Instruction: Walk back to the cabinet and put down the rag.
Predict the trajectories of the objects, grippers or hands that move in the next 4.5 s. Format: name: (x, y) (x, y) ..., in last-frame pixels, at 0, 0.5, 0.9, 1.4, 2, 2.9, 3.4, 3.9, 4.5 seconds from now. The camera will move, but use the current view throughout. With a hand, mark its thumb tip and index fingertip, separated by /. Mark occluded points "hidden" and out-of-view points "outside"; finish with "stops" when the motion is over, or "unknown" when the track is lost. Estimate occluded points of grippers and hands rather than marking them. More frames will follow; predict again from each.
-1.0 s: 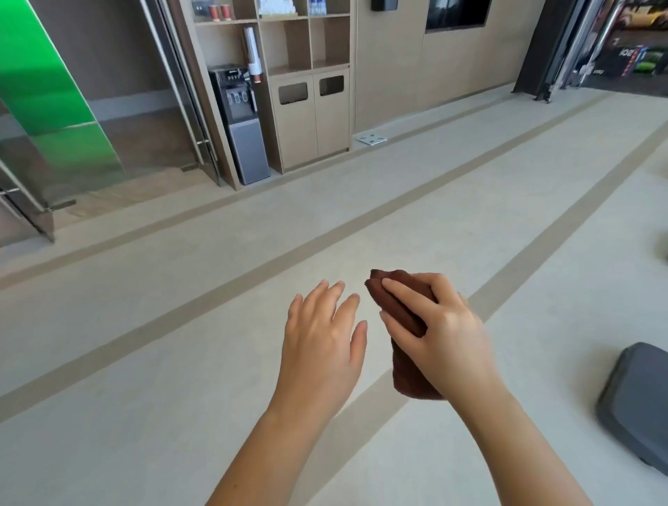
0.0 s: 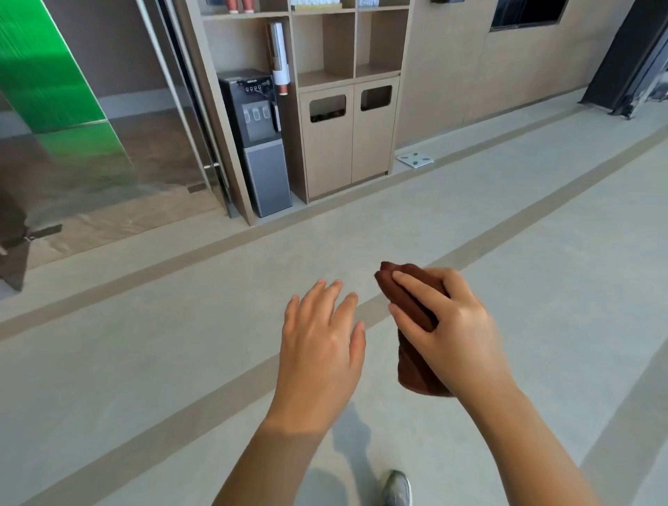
brown rag: (415, 328) (396, 156) (362, 121) (327, 77) (304, 40) (256, 13) (252, 11) (251, 5) (265, 8)
left hand: (357, 327)/(350, 301) (370, 152)/(364, 146) (343, 122)/(339, 116) (313, 81)/(311, 74) (290, 44)/(288, 38) (242, 13)/(239, 7) (240, 6)/(237, 0) (244, 13)/(241, 6) (251, 9)/(248, 11)
right hand: (392, 306)/(395, 273) (385, 148)/(386, 131) (353, 117)/(353, 106) (320, 72)/(320, 64) (297, 36)/(296, 27) (249, 8)/outside (244, 6)/(241, 2) (249, 6)/outside (264, 7)/(261, 2)

